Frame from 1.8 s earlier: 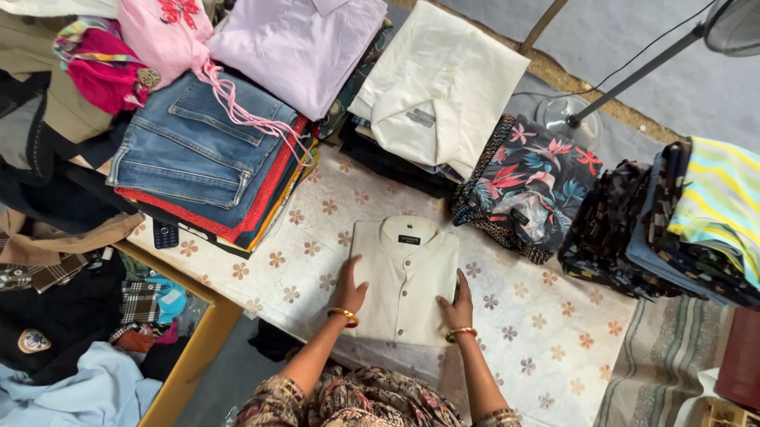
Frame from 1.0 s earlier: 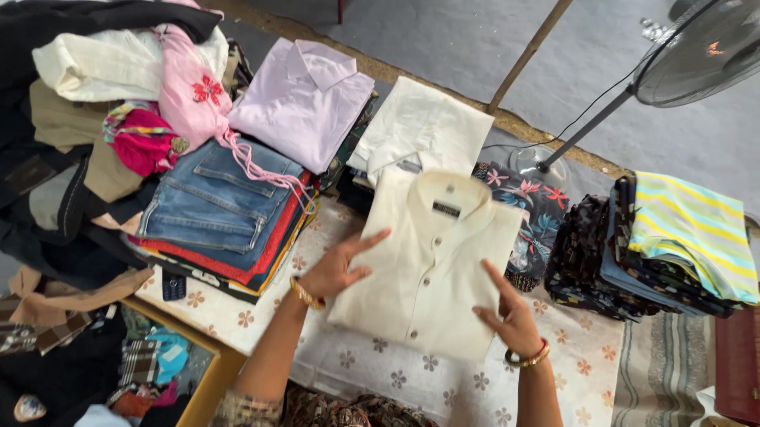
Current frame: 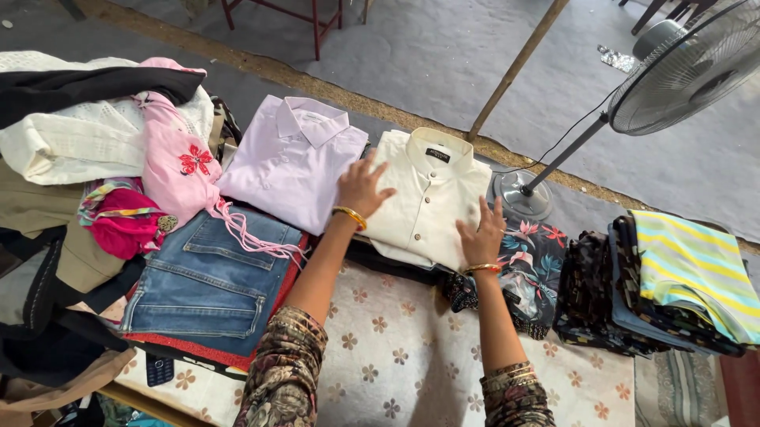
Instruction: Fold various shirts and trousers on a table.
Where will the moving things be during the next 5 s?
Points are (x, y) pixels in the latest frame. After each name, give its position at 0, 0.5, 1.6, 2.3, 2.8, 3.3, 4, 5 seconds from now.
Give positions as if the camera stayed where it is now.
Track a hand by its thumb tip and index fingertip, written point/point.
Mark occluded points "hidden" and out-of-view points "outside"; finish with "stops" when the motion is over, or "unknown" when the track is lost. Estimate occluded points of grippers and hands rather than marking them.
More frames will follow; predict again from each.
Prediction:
black T-shirt with white lettering: outside outside outside outside outside outside outside (531, 424)
left hand: (394, 194)/(385, 165) (359, 283)/(351, 248) outside outside (80, 420)/(78, 421) outside outside (361, 330)/(369, 322)
right hand: (459, 222)/(484, 195) (470, 318)/(476, 301) (461, 403)/(468, 373) outside/(447, 403) outside/(445, 408) (443, 414)/(442, 402) (459, 401)/(464, 364) (605, 382)/(615, 372)

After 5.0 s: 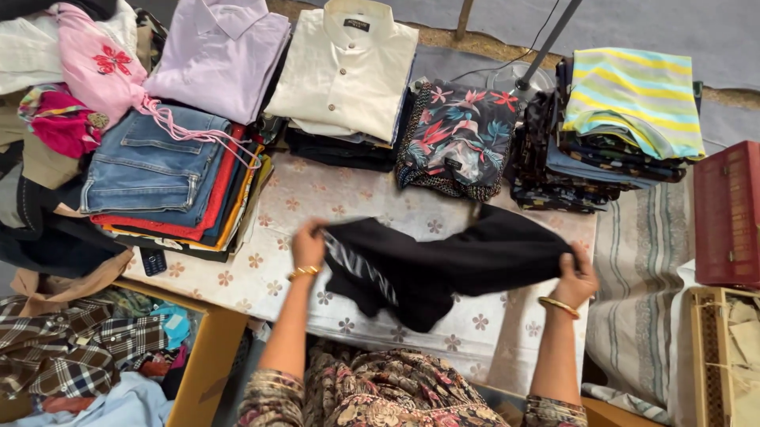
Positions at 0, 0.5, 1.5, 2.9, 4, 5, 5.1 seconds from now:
black T-shirt with white lettering: (433, 267) (416, 231) (395, 241) (405, 247) (405, 249) (398, 254) (398, 254)
left hand: (319, 231)/(325, 223) (402, 292)/(403, 255) (310, 237)/(321, 227) (285, 266)/(278, 256) (329, 234)/(326, 220) (318, 269)/(314, 246) (312, 250)/(305, 234)
right hand: (560, 253)/(570, 242) (515, 287)/(528, 273) (541, 263)/(543, 268) (527, 300)/(531, 303) (488, 291)/(495, 272) (492, 295)/(506, 277) (504, 288)/(515, 275)

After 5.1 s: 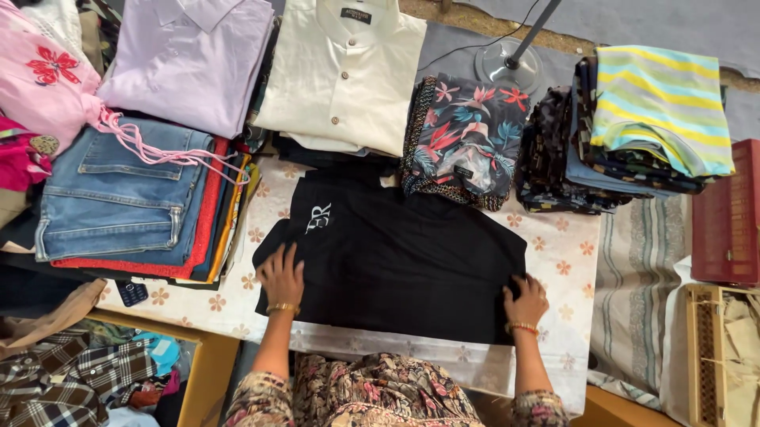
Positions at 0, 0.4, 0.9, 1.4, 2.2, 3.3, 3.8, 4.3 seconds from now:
black T-shirt with white lettering: (394, 259) (392, 262) (392, 255) (392, 255) (399, 259) (399, 273) (416, 277) (414, 277)
left hand: (302, 261)/(293, 244) (322, 188)/(300, 170) (393, 253)/(398, 238) (393, 264)/(396, 243) (335, 177)/(321, 163) (325, 258)/(314, 226) (316, 261)/(309, 258) (323, 268)/(332, 261)
right hand: (505, 289)/(515, 275) (483, 221)/(491, 214) (409, 275)/(412, 253) (424, 263)/(434, 236) (484, 221)/(500, 217) (516, 290)/(512, 284) (539, 299)/(536, 282) (540, 282)/(538, 271)

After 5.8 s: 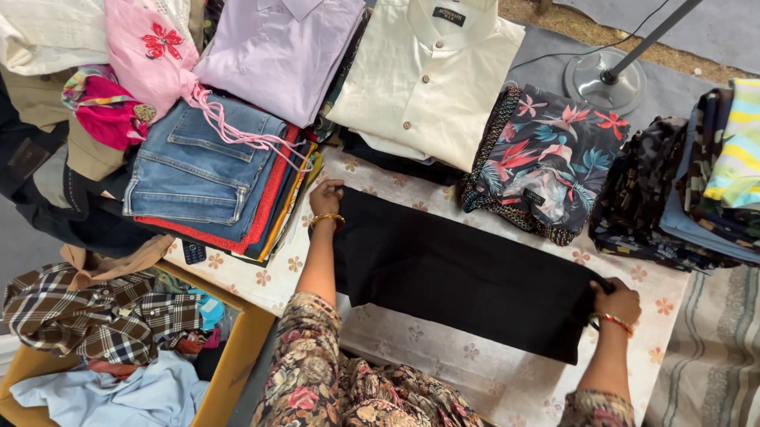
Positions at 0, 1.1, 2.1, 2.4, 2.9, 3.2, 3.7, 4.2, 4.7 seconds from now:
black T-shirt with white lettering: (463, 275) (439, 268) (452, 269) (450, 271) (460, 272) (454, 269) stops
left hand: (341, 192)/(342, 182) (394, 294)/(386, 265) (353, 277)/(364, 267) (352, 290)/(366, 284) (364, 271)/(362, 268) (393, 276)/(397, 255) (350, 217)/(350, 198) (329, 202)/(324, 192) (338, 200)/(341, 186)
right hand: (592, 280)/(607, 280) (520, 302)/(530, 286) (408, 301)/(404, 291) (407, 307)/(399, 294) (408, 286)/(415, 277) (403, 297)/(409, 284) (496, 282)/(512, 269) (583, 274)/(599, 258) (580, 280)/(595, 275)

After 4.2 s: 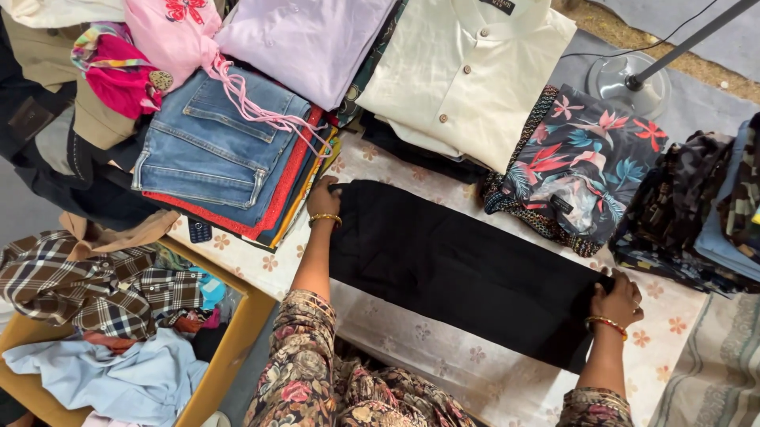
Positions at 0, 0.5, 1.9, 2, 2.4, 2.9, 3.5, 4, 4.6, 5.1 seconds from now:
black T-shirt with white lettering: (461, 273) (461, 273) (447, 257) (446, 256) (447, 260) (438, 259) (422, 253) (475, 272) stops
left hand: (341, 191)/(336, 181) (352, 191)/(355, 176) (435, 248)/(448, 235) (431, 244)/(442, 239) (434, 256)/(448, 242) (483, 303)/(490, 289) (460, 284)/(460, 270) (431, 281)/(436, 279) (405, 254)/(407, 241) (413, 260)/(424, 251)
right hand: (596, 283)/(614, 268) (591, 288)/(606, 285) (576, 314)/(587, 300) (581, 314)/(583, 308) (586, 323)/(592, 318) (554, 300)/(574, 291) (523, 289)/(545, 281) (573, 306)/(585, 307) (466, 297)/(476, 280) (453, 305)/(461, 281)

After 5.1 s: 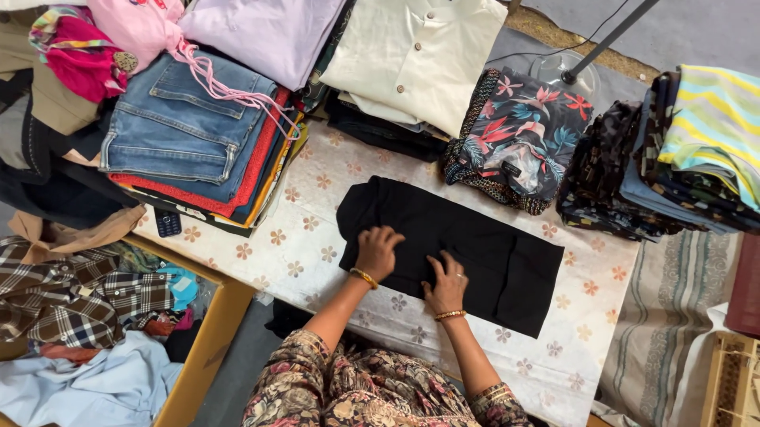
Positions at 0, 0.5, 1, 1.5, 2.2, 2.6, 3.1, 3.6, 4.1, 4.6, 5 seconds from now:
black T-shirt with white lettering: (449, 253) (449, 255) (455, 257) (452, 260) (448, 256) (444, 253) (444, 253) (448, 253) (446, 253) (419, 244) (418, 244)
left hand: (388, 243)/(397, 233) (395, 271)/(397, 259) (353, 243)/(358, 231) (348, 240)/(339, 227) (388, 209)/(383, 191) (393, 201)/(389, 175) (426, 266)/(435, 241) (432, 276)/(441, 250) (451, 273)/(452, 262) (402, 250)/(403, 253) (417, 268)/(416, 267)
right hand: (428, 282)/(433, 256) (435, 278)/(436, 263) (411, 286)/(414, 262) (387, 276)/(383, 249) (434, 255)/(440, 241) (506, 266)/(515, 259) (499, 270)/(524, 259) (522, 277)/(544, 270) (519, 284)/(533, 274) (441, 276)/(442, 261) (430, 209)/(432, 197)

